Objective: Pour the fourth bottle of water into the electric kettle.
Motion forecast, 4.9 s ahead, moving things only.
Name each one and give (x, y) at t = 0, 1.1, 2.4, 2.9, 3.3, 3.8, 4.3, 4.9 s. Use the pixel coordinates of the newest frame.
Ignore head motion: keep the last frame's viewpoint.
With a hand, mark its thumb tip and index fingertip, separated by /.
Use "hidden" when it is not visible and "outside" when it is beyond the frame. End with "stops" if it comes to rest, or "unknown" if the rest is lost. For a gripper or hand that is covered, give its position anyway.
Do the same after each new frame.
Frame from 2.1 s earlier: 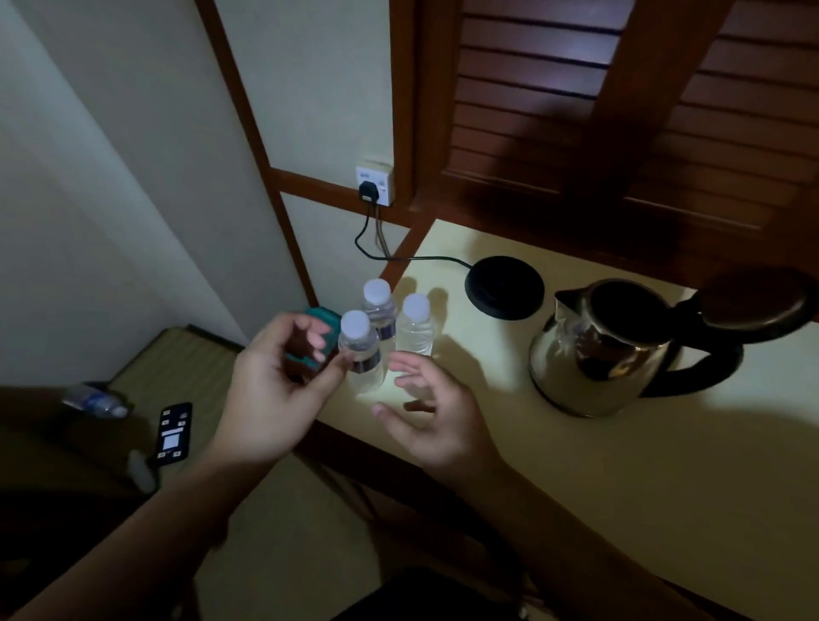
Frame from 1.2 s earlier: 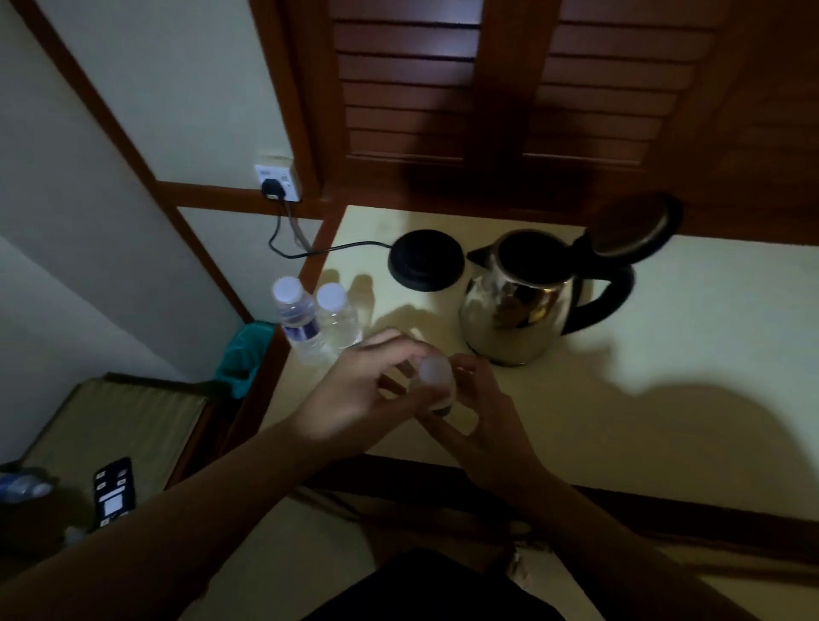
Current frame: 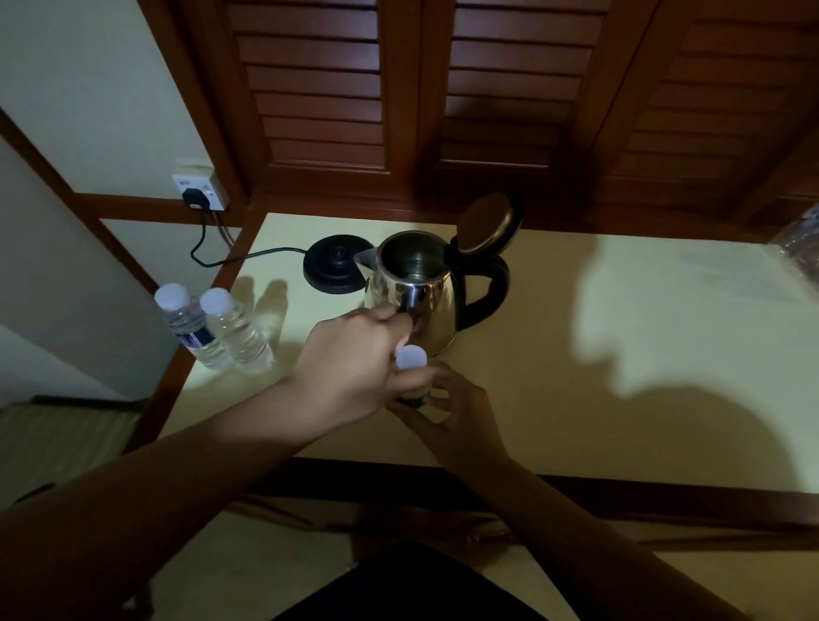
clear water bottle with blue label: (411, 384) (396, 381) (340, 283) (348, 243) (349, 238) stops
white bottle cap: (411, 359) (344, 383) hidden (343, 406) stops
left hand: (444, 369)/(398, 347) (352, 396)/(350, 373) (371, 300)/(367, 252) (376, 265)/(366, 221) (372, 261)/(373, 210) (372, 261)/(374, 215) (370, 261)/(364, 221) (368, 261)/(364, 219)
right hand: (394, 401)/(409, 370) (374, 400)/(398, 352) (405, 340)/(463, 292) (410, 338)/(464, 289) stops

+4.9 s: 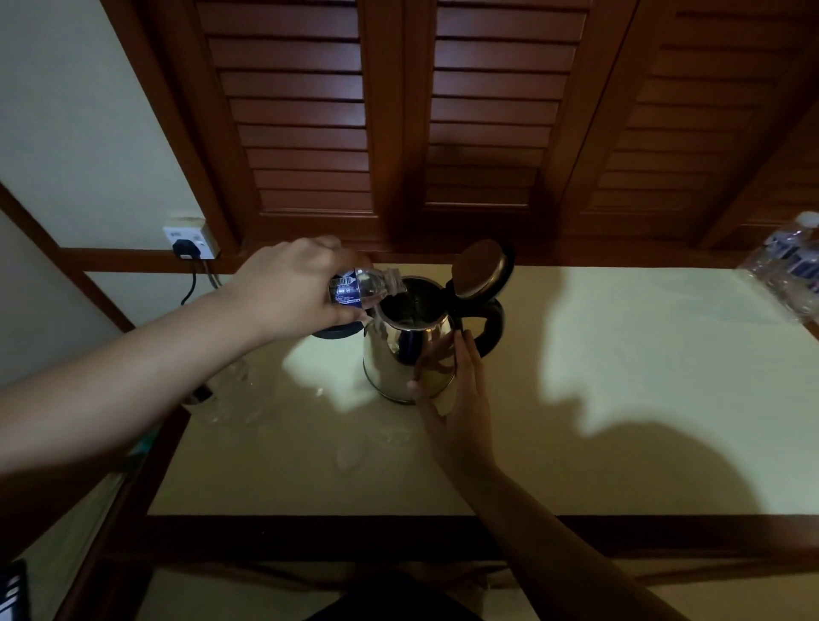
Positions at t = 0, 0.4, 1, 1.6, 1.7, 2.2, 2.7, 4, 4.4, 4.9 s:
clear water bottle with blue label: (346, 288) (345, 286) (342, 286) (347, 284) (347, 282) (358, 282) (370, 279) (408, 432) stops
white bottle cap: (347, 457) (347, 457) (347, 457) (347, 457) (347, 457) (347, 457) (347, 457) (345, 456) (399, 401) (411, 412)
left hand: (370, 311)/(363, 271) (364, 309)/(358, 275) (361, 308)/(346, 276) (360, 308)/(357, 265) (360, 308)/(362, 259) (349, 298)/(380, 267) (332, 298)/(366, 278) (357, 467)/(361, 435) (407, 412)/(412, 380) (423, 416)/(434, 397)
right hand: (414, 381)/(460, 332) (415, 381)/(461, 331) (416, 382)/(460, 332) (413, 381)/(459, 332) (414, 381)/(460, 333) (414, 380)/(459, 331) (416, 380)/(459, 331) (393, 453)/(417, 403) stops

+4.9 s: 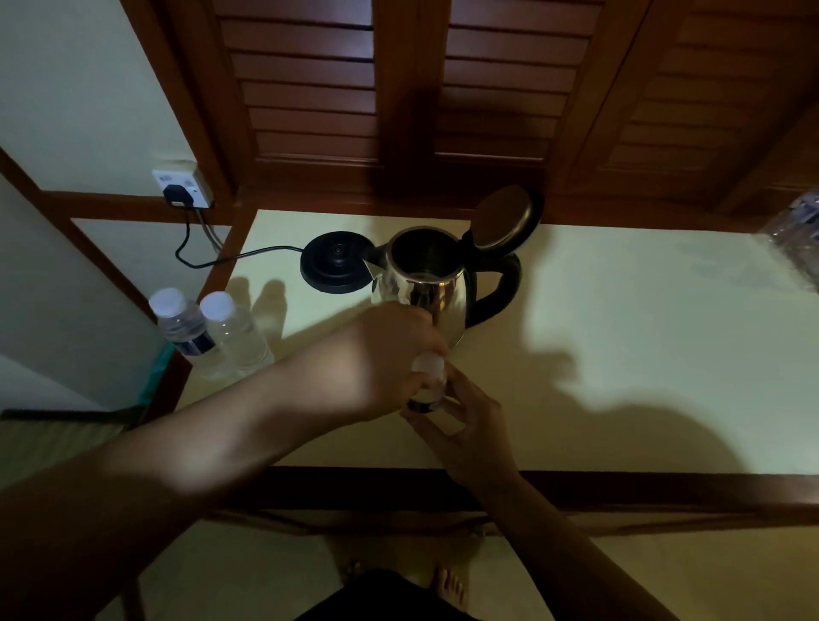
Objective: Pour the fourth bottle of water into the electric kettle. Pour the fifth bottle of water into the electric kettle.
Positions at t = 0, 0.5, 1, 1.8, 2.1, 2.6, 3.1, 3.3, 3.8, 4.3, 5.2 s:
clear water bottle with blue label: (426, 391) (430, 391) (427, 385) (735, 342) (769, 295) (768, 218) (774, 212) (773, 211) (770, 218) stops
white bottle cap: (429, 366) (437, 360) (435, 357) (787, 307) outside outside outside outside outside outside hidden
left hand: (439, 371)/(450, 352) (458, 353)/(431, 341) (435, 367)/(450, 355) (769, 348)/(758, 300) (803, 299)/(793, 267) (795, 226)/(777, 198) (801, 222)/(781, 196) (800, 221)/(778, 197) (771, 283)/(744, 243) (643, 360)/(642, 334) (214, 375)/(212, 356)
right hand: (407, 408)/(427, 358) (409, 403)/(424, 366) (415, 404)/(428, 362) (737, 359)/(747, 331) (799, 333)/(805, 306) (791, 317)/(800, 289) (789, 321)/(797, 291) (794, 320)/(797, 290) (789, 325)/(794, 298) (713, 327)/(697, 323) (292, 399)/(288, 366)

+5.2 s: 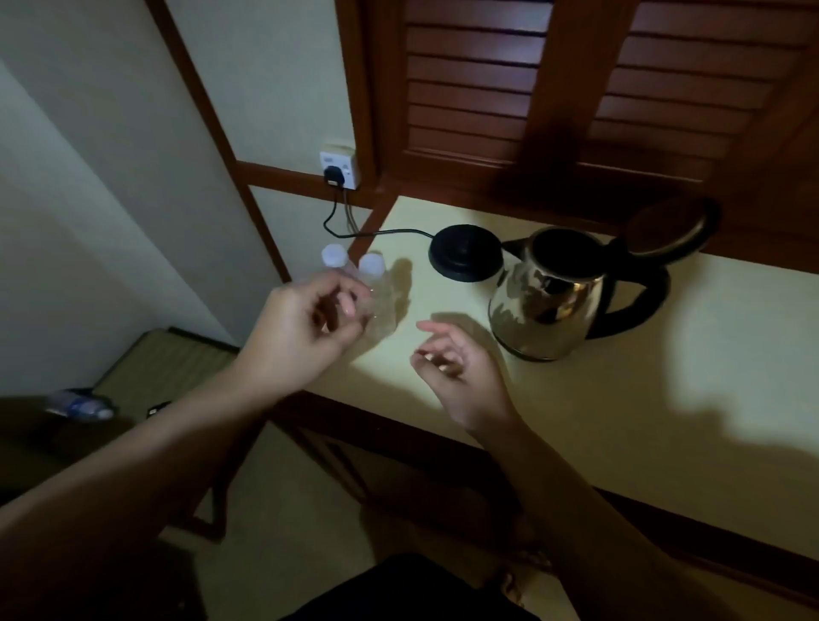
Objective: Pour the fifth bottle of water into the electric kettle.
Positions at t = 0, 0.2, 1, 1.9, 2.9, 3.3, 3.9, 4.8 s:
clear water bottle without label: (379, 302) (371, 301) (495, 359) (528, 376) (518, 362) (514, 367) (526, 362) (527, 238)
white bottle cap: (372, 264) (367, 264) (500, 337) (540, 345) (497, 302) (434, 366) (441, 365) (451, 364)
left hand: (366, 318)/(369, 301) (356, 270)/(356, 238) (507, 355)/(509, 332) (549, 353)/(529, 320) (504, 311)/(483, 304) (441, 387)/(446, 351) (518, 385)/(520, 343) (528, 269)/(531, 222)
right hand: (413, 359)/(415, 330) (363, 329)/(390, 278) (473, 380)/(499, 335) (492, 385)/(526, 359) (486, 382)/(521, 350) (488, 394)/(522, 345) (556, 347)/(619, 298) (538, 328)/(618, 283)

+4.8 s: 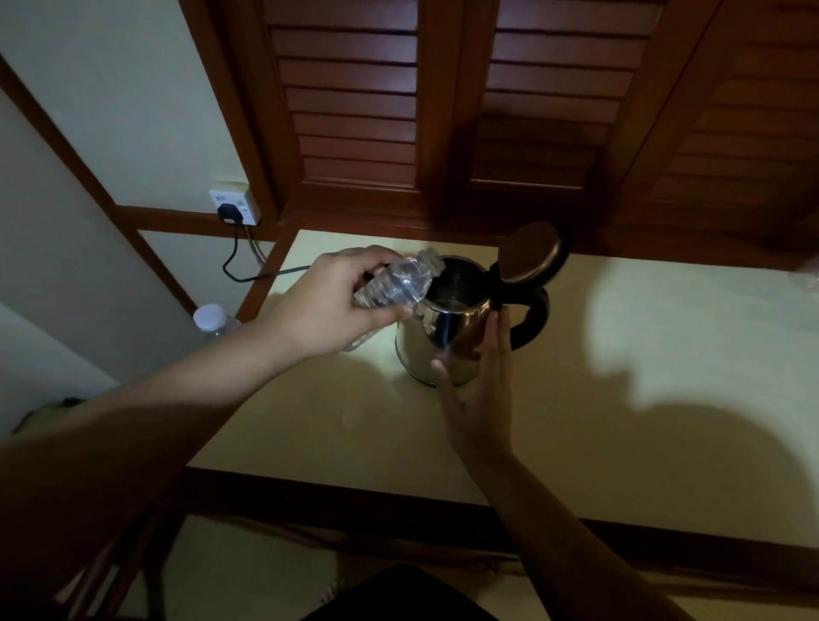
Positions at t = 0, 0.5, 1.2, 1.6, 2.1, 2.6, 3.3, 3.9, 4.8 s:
clear water bottle without label: (389, 289) (389, 278) (385, 273) (388, 270) (389, 266) (385, 264) (383, 263) (385, 260) (396, 256)
left hand: (410, 311)/(407, 262) (406, 303)/(412, 255) (397, 301)/(406, 253) (401, 296)/(411, 254) (397, 292)/(415, 244) (392, 287)/(396, 248) (390, 286)/(411, 237) (390, 286)/(387, 240) (388, 266)/(416, 233)

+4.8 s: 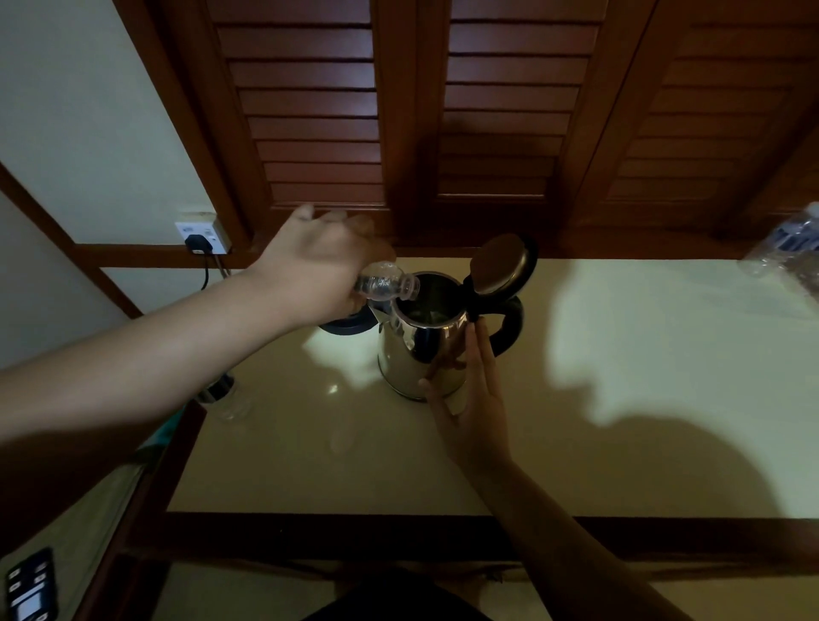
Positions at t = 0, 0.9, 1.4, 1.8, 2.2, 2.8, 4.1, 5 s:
clear water bottle without label: (372, 278) (385, 285) (412, 388) (436, 422) (447, 431) (470, 444) (707, 385) (801, 285)
white bottle cap: (340, 442) (340, 442) (340, 442) (340, 442) (390, 413) (469, 415) (720, 355) outside
left hand: (365, 288)/(390, 254) (383, 290)/(410, 268) (418, 430)/(418, 384) (367, 454)/(355, 409) (403, 423)/(393, 397) (493, 423)/(473, 405) (730, 368)/(681, 350) outside/(794, 261)
right hand: (425, 379)/(475, 321) (426, 380)/(477, 323) (413, 426)/(449, 350) (427, 448)/(439, 398) (434, 454)/(449, 396) (448, 458)/(466, 403) (674, 413)/(689, 364) (798, 351)/(806, 318)

